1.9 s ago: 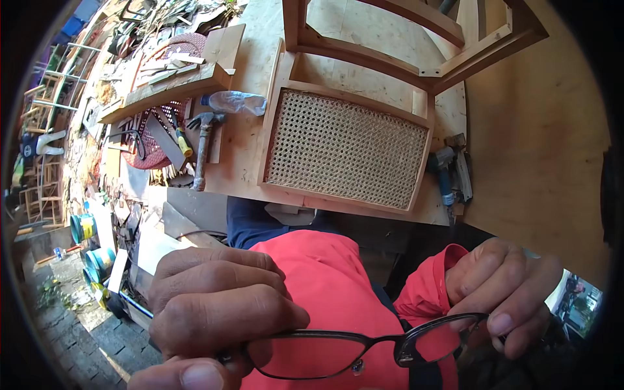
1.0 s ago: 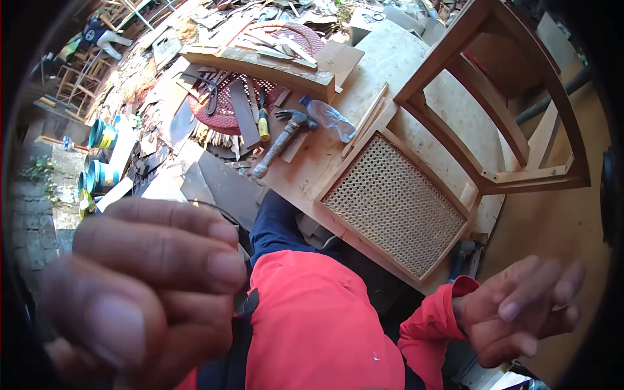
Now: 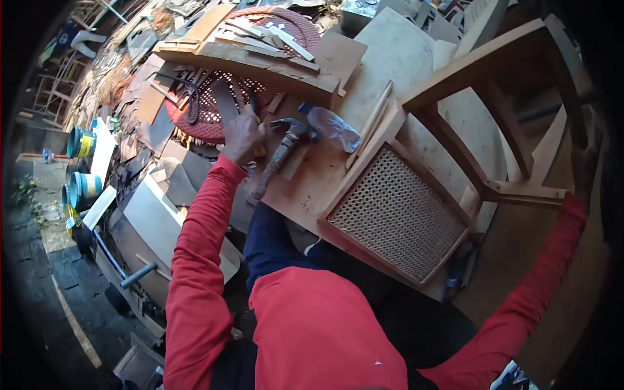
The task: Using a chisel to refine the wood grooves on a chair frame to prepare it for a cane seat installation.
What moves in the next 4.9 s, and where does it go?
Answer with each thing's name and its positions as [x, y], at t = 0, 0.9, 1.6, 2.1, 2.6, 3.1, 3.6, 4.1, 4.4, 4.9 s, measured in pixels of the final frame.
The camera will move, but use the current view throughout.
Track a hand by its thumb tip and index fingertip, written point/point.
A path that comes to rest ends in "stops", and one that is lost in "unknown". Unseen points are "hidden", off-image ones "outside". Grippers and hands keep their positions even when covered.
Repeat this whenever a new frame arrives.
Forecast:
chisel with yellow and black handle: [256, 117] [263, 154] [375, 192] [376, 191] [383, 189] [379, 195] [387, 197] [368, 197] [372, 195] [382, 195]
left hand: [265, 123]/[249, 117] [251, 167]/[253, 162] [360, 208]/[361, 190] [361, 208]/[362, 192] [366, 198]/[368, 186] [365, 210]/[366, 194] [371, 202]/[374, 194] [353, 212]/[353, 194] [358, 210]/[359, 194] [369, 208]/[369, 193]
right hand: [583, 125]/[587, 110] [438, 171]/[434, 183] [428, 166]/[426, 180] [421, 158]/[419, 171] [421, 160]/[418, 176] stops

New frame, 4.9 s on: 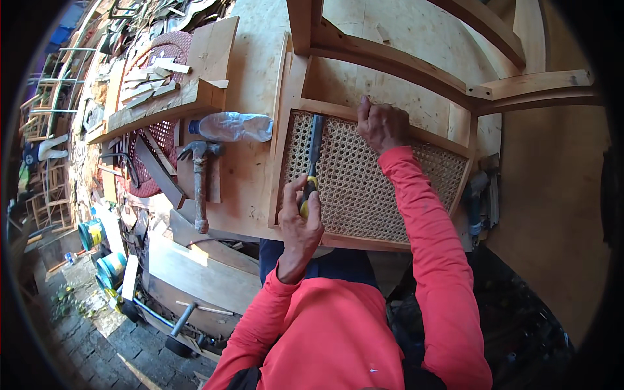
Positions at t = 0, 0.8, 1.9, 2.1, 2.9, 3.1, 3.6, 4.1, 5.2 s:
chisel with yellow and black handle: [313, 174] [320, 178] [279, 168] [314, 180] [323, 176] [276, 165] [295, 185] [291, 173] [256, 163]
left hand: [313, 192]/[305, 175] [319, 201]/[311, 181] [281, 193]/[271, 170] [312, 202]/[306, 183] [323, 193]/[318, 179] [273, 189]/[275, 169] [295, 207]/[287, 187] [292, 195]/[284, 177] [258, 186]/[249, 164]

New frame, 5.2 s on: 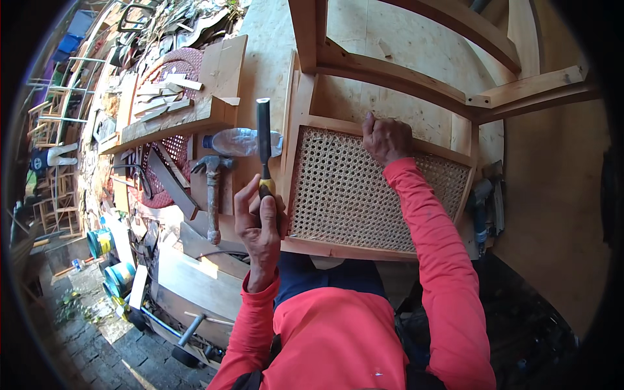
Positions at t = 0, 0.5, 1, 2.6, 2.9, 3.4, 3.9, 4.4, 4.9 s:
chisel with yellow and black handle: [266, 175] [299, 183] [301, 181] [250, 183] [301, 218] [298, 211] [299, 201] stops
left hand: [268, 198]/[259, 176] [298, 200]/[294, 185] [300, 196]/[296, 182] [252, 207]/[241, 190] [299, 236]/[294, 219] [299, 227]/[293, 213] [301, 218]/[295, 205] stops

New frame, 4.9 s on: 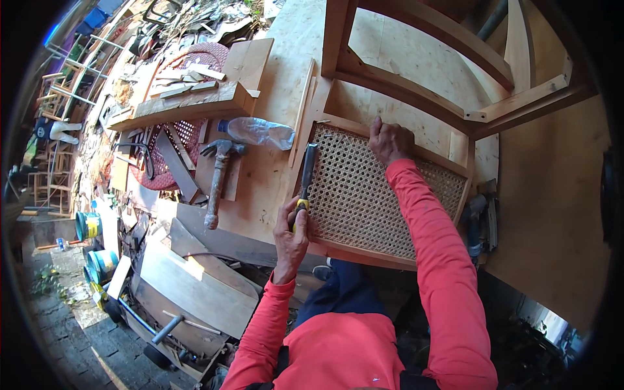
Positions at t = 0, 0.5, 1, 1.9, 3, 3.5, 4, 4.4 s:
chisel with yellow and black handle: [303, 195] [304, 187] [307, 183] [288, 175] [283, 211] [273, 235] [297, 225] [298, 225]
left hand: [302, 211]/[299, 198] [302, 202]/[300, 190] [306, 198]/[304, 186] [286, 193]/[286, 180] [283, 230]/[277, 214] [274, 252]/[269, 237] [296, 238]/[295, 225] [297, 237]/[297, 225]
right hand: [376, 117]/[382, 135] [376, 115]/[382, 133] [375, 116]/[382, 135] [375, 115]/[383, 134] [333, 139]/[332, 133] [316, 163]/[316, 159] [357, 141]/[368, 117] [356, 140]/[368, 117]

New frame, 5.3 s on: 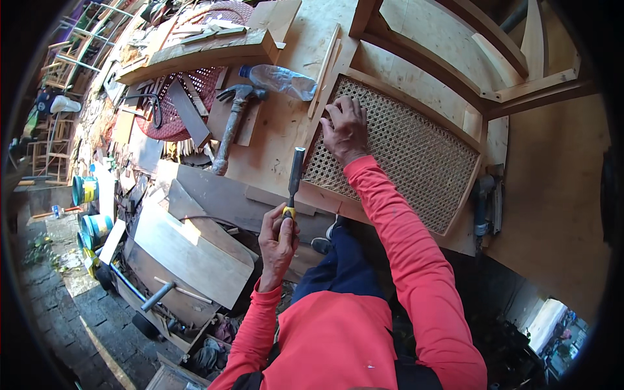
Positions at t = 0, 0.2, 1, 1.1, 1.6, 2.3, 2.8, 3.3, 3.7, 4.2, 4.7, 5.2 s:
chisel with yellow and black handle: [291, 203] [285, 209] [283, 218] [285, 216] [317, 176] [321, 168] [323, 164] [278, 224] [295, 209] [301, 211] [298, 214] [309, 218]
left hand: [289, 219]/[286, 204] [285, 225]/[282, 211] [282, 234]/[278, 220] [284, 233]/[281, 219] [315, 193]/[314, 180] [318, 181]/[319, 171] [323, 177]/[322, 168] [277, 243]/[275, 230] [292, 228]/[291, 219] [301, 228]/[304, 223] [302, 231]/[302, 225] [312, 239]/[309, 232]
right hand: [324, 120]/[328, 109] [324, 121]/[328, 114] [335, 117]/[332, 112] [335, 122]/[332, 117] [404, 99]/[418, 86] [394, 105]/[411, 96] [394, 106]/[410, 96] [393, 104]/[411, 94] [389, 104]/[411, 85] [391, 104]/[412, 84] [387, 108]/[403, 83] [391, 106]/[407, 76]

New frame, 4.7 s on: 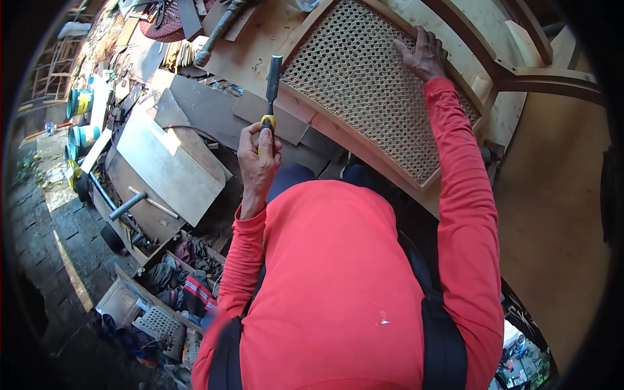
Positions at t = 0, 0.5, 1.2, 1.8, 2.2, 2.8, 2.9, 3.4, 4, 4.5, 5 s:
chisel with yellow and black handle: [270, 112] [276, 112] [298, 94] [429, 49] [415, 64] [406, 74] [393, 82] [350, 95] [343, 99] [335, 99] [333, 98]
left hand: [268, 130]/[272, 127] [274, 134]/[274, 129] [299, 126]/[290, 114] [257, 75]/[251, 67] [243, 99]/[244, 97] [234, 99]/[240, 96] [231, 85]/[237, 82] [309, 35]/[294, 37] [322, 28]/[310, 28] [321, 32]/[307, 31] [310, 33]/[307, 31]
right hand: [395, 42]/[420, 28] [401, 43]/[425, 23] [357, 98]/[348, 100] [422, 64]/[423, 61] [416, 78]/[416, 72] [409, 90]/[408, 81] [401, 93]/[395, 76] [370, 106]/[365, 89] [360, 111]/[358, 92] [348, 112]/[348, 94] [345, 112]/[345, 94]

